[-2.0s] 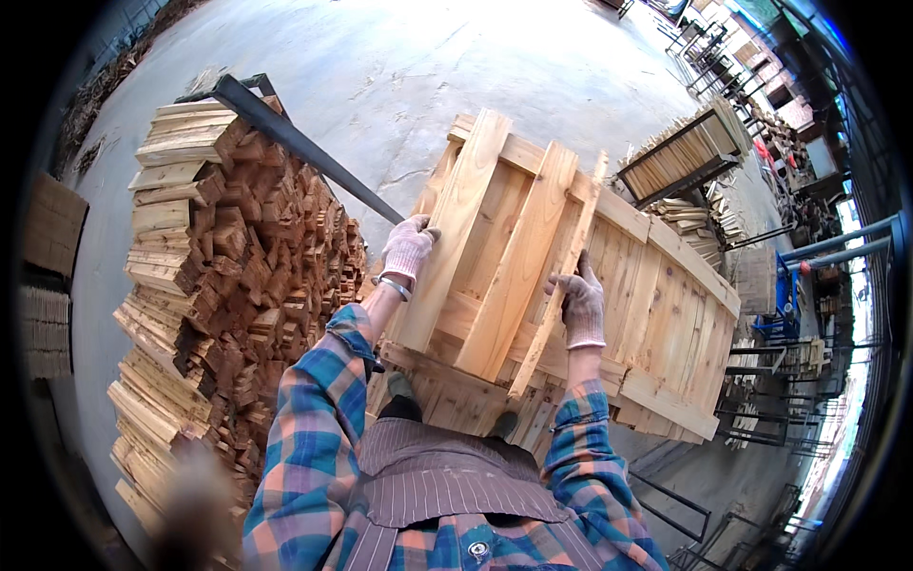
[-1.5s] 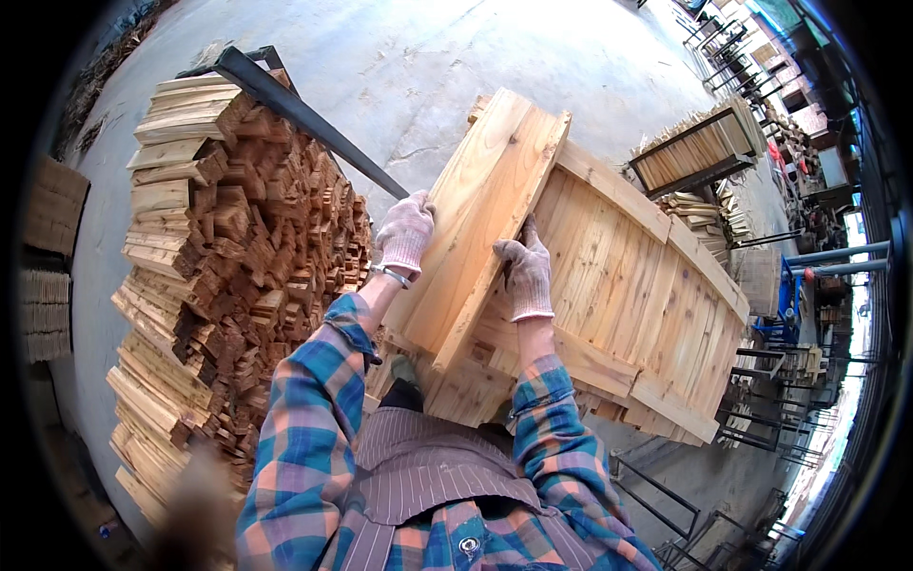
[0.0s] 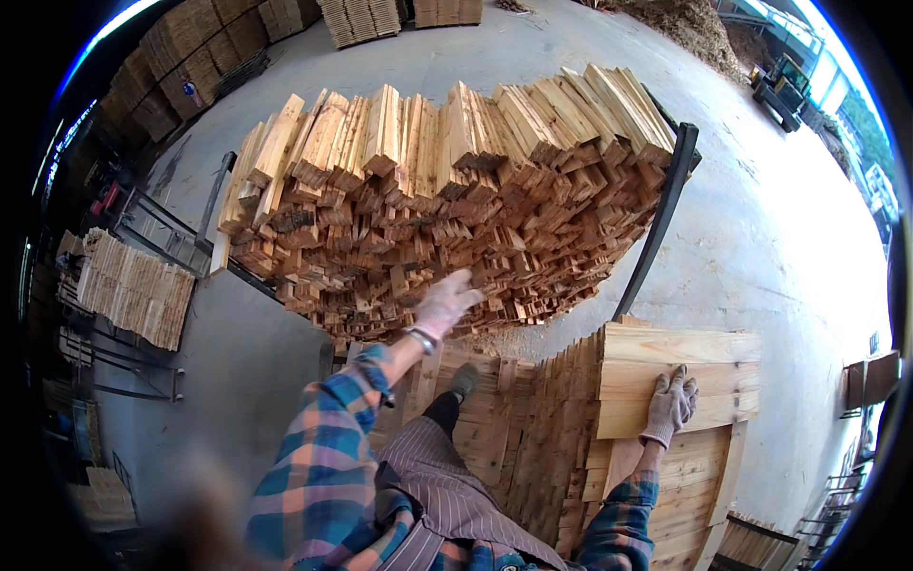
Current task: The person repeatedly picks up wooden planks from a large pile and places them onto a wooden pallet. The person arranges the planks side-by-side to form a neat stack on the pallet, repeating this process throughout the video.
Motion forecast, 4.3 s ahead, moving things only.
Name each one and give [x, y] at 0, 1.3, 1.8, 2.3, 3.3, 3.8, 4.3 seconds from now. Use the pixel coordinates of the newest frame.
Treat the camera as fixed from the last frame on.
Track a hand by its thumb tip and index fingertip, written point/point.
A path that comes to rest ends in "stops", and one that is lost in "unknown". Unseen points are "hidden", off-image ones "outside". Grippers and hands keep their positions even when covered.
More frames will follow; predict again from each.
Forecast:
bundle of bark-edged planks: [474, 128] [440, 107] [438, 112] [453, 165] [758, 300] [720, 553] [666, 526]
left hand: [483, 294]/[469, 272] [437, 134]/[436, 140] [436, 140]/[437, 145] [447, 277]/[451, 271] [656, 336]/[663, 314] [702, 500]/[696, 501] [666, 455]/[687, 423]
right hand: [665, 381]/[686, 371] [488, 150]/[489, 154] [461, 145]/[481, 138] [497, 243]/[500, 238] [688, 434]/[720, 389] [695, 564]/[707, 525] [651, 554]/[648, 550]

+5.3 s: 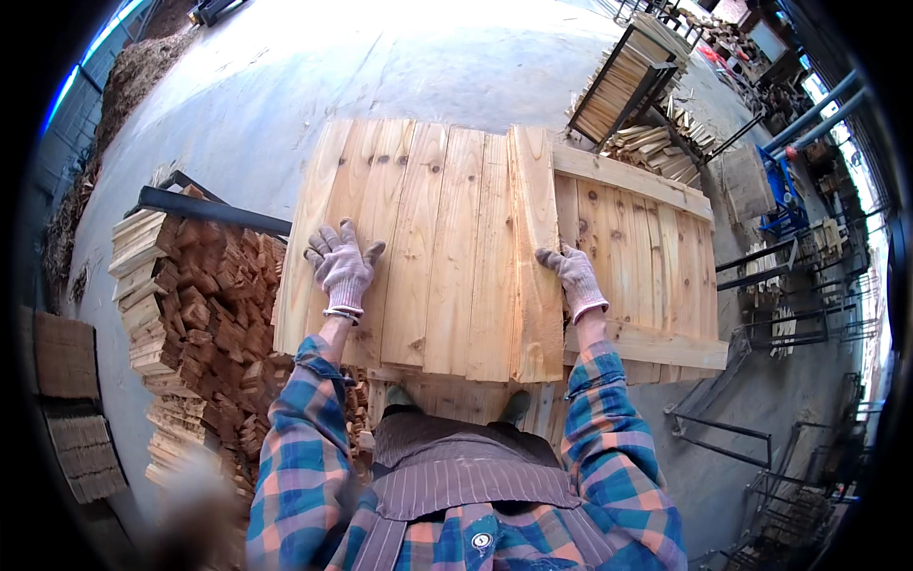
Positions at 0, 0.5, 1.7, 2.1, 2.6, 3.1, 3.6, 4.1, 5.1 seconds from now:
bundle of bark-edged planks: [478, 254] [489, 254] [502, 222] stops
bundle of knotty planks: [154, 359] [154, 359] [154, 359] [154, 359] [154, 359] [155, 354] [153, 361] [201, 389] [257, 177]
left hand: [378, 244]/[340, 222] [375, 245]/[339, 222] [343, 357]/[308, 340] [301, 476]/[291, 486] [195, 389]/[184, 399] [182, 355]/[167, 366] [157, 365]/[162, 380] [222, 429]/[230, 418] [355, 307]/[326, 293]
right hand: [541, 252]/[541, 247] [542, 255]/[589, 217] [603, 222]/[604, 203] [302, 375]/[273, 331] [176, 331]/[177, 302] [160, 324]/[168, 303] [163, 340]/[171, 340] [219, 377]/[230, 373] [502, 348]/[402, 234]

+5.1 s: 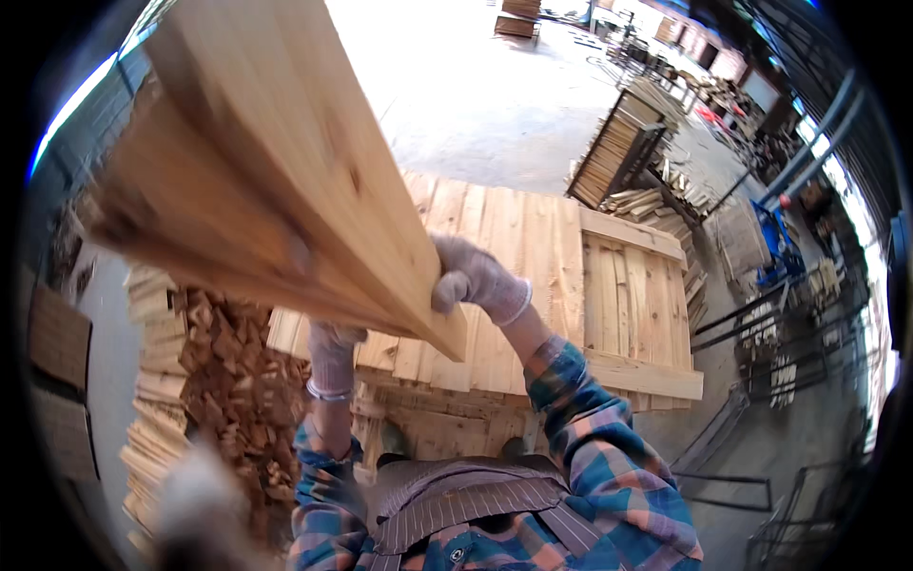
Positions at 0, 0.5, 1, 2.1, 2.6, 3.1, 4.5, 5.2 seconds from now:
bundle of knotty planks: [285, 186] [569, 219] [637, 314] [635, 313] [637, 315] [637, 312] [616, 307] [607, 316]
flat pale plank: hidden hidden hidden [573, 287] [577, 282] [526, 296] [530, 291] [522, 295]
left hand: [342, 303]/[321, 293] [524, 296]/[514, 286] [606, 315]/[592, 318] [588, 292]/[571, 305] [583, 295]/[571, 296] [523, 303]/[512, 311] [532, 301]/[522, 307] [526, 305]/[514, 314]
right hand: [442, 308]/[383, 237] [626, 291]/[572, 269] [674, 314]/[652, 317] [667, 296]/[677, 273] [616, 324]/[643, 296] [696, 331]/[694, 311] [640, 309]/[664, 284] [640, 313]/[650, 294]

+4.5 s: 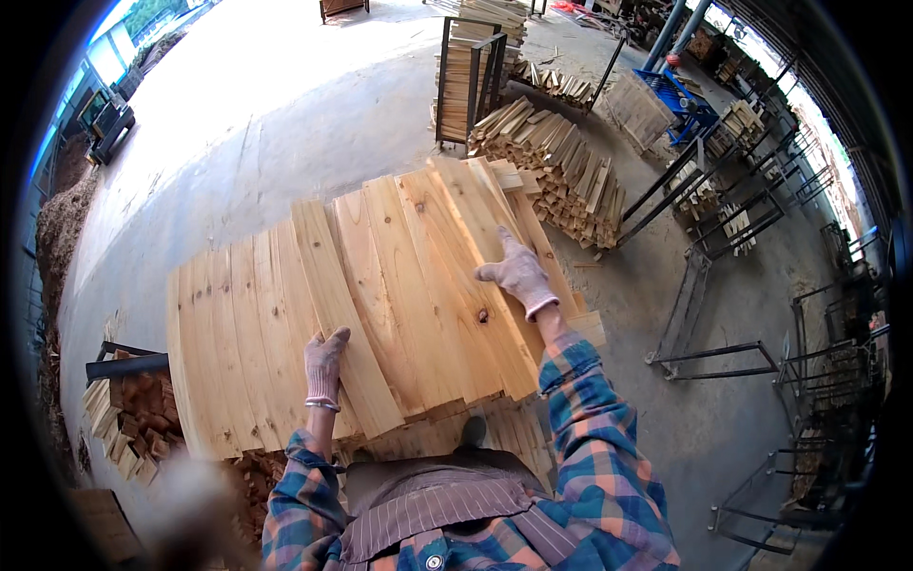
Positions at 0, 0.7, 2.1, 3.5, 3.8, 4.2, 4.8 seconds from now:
flat pale plank: [340, 317] [339, 322] [241, 459] [280, 408] [278, 419] [278, 416] [275, 391]
narrow rough plank: hidden hidden [420, 347] [236, 294] [219, 300] [224, 262] [228, 259]
left hand: [345, 326]/[341, 336] [345, 331]/[340, 343] [233, 469]/[235, 456] [263, 375]/[240, 362] [259, 386]/[235, 373] [260, 380]/[238, 367] [258, 369]/[238, 354]
right hand: [477, 274]/[505, 226] [490, 271]/[498, 242] [446, 388]/[455, 318] [280, 300]/[261, 270] [270, 310]/[251, 285] [256, 260]/[238, 247] [257, 322]/[236, 308]

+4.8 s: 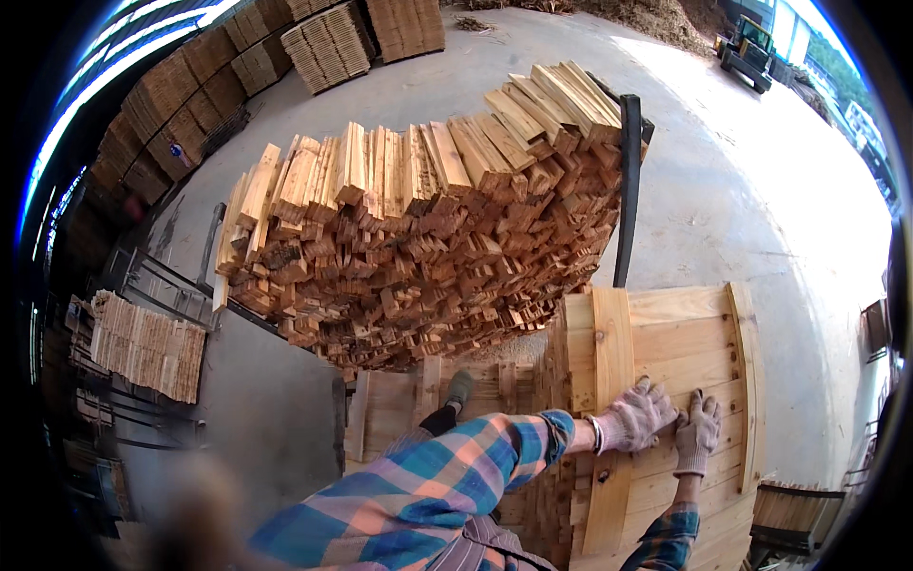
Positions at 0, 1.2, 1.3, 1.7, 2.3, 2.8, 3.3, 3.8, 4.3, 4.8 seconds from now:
reddish-brown plank: [448, 154] [442, 147] [438, 165] [476, 256] outside outside [721, 549] [740, 536] stops
reddish streaked plank: hidden [432, 150] [429, 164] [466, 233] [691, 466] [702, 459] [699, 454] [690, 455] outside outside
left hand: [654, 441]/[672, 411] [412, 327]/[408, 319] [416, 290]/[411, 287] [448, 259]/[473, 277] [666, 469]/[692, 425] [658, 462]/[686, 421] [652, 456]/[687, 419] [651, 456]/[683, 417] [591, 515]/[657, 491] [572, 483]/[631, 471]
right hand: [685, 417]/[704, 391] [453, 195]/[475, 185] [448, 219]/[471, 211] [427, 387]/[467, 358] outside outside/[717, 570] [725, 560]/[732, 546] [714, 522]/[735, 516] outside outside

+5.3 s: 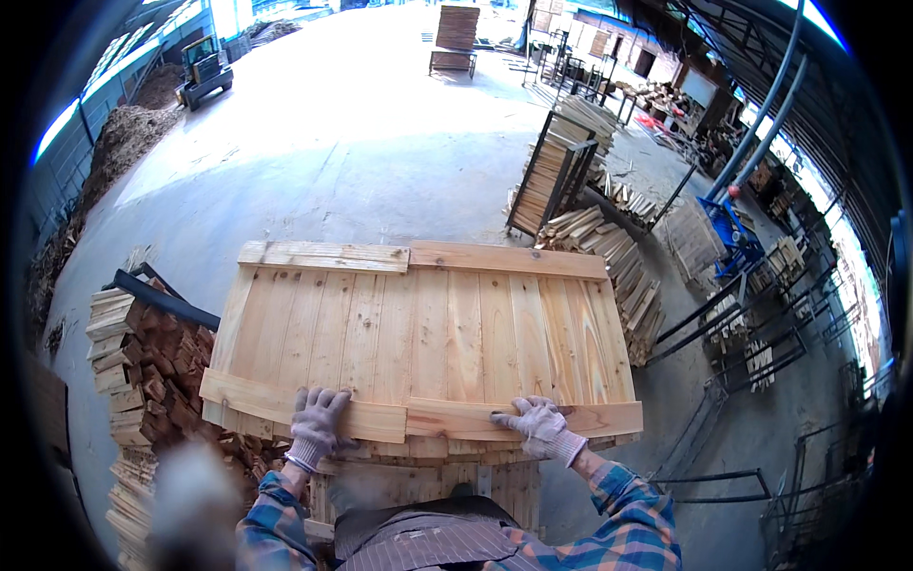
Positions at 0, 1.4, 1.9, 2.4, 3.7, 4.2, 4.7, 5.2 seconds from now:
flat pale plank: [302, 407] [276, 394] stops
bundle of rough barky planks: [135, 478] [135, 478] [135, 478] [142, 469] [124, 471] [146, 481] [178, 503] [184, 489]
left hand: [356, 446]/[346, 396] [276, 558]/[270, 566] [187, 525]/[186, 534] [164, 503]/[154, 508] [156, 499]/[149, 504] [173, 513]/[171, 523] [194, 537]/[205, 529] [166, 513]/[163, 504]
right hand: [524, 435]/[495, 416] [287, 518]/[275, 501] [190, 478]/[186, 459] [168, 473]/[176, 463] [143, 482]/[144, 460] [177, 493]/[181, 482] [187, 502]/[198, 501] [173, 482]/[183, 486]

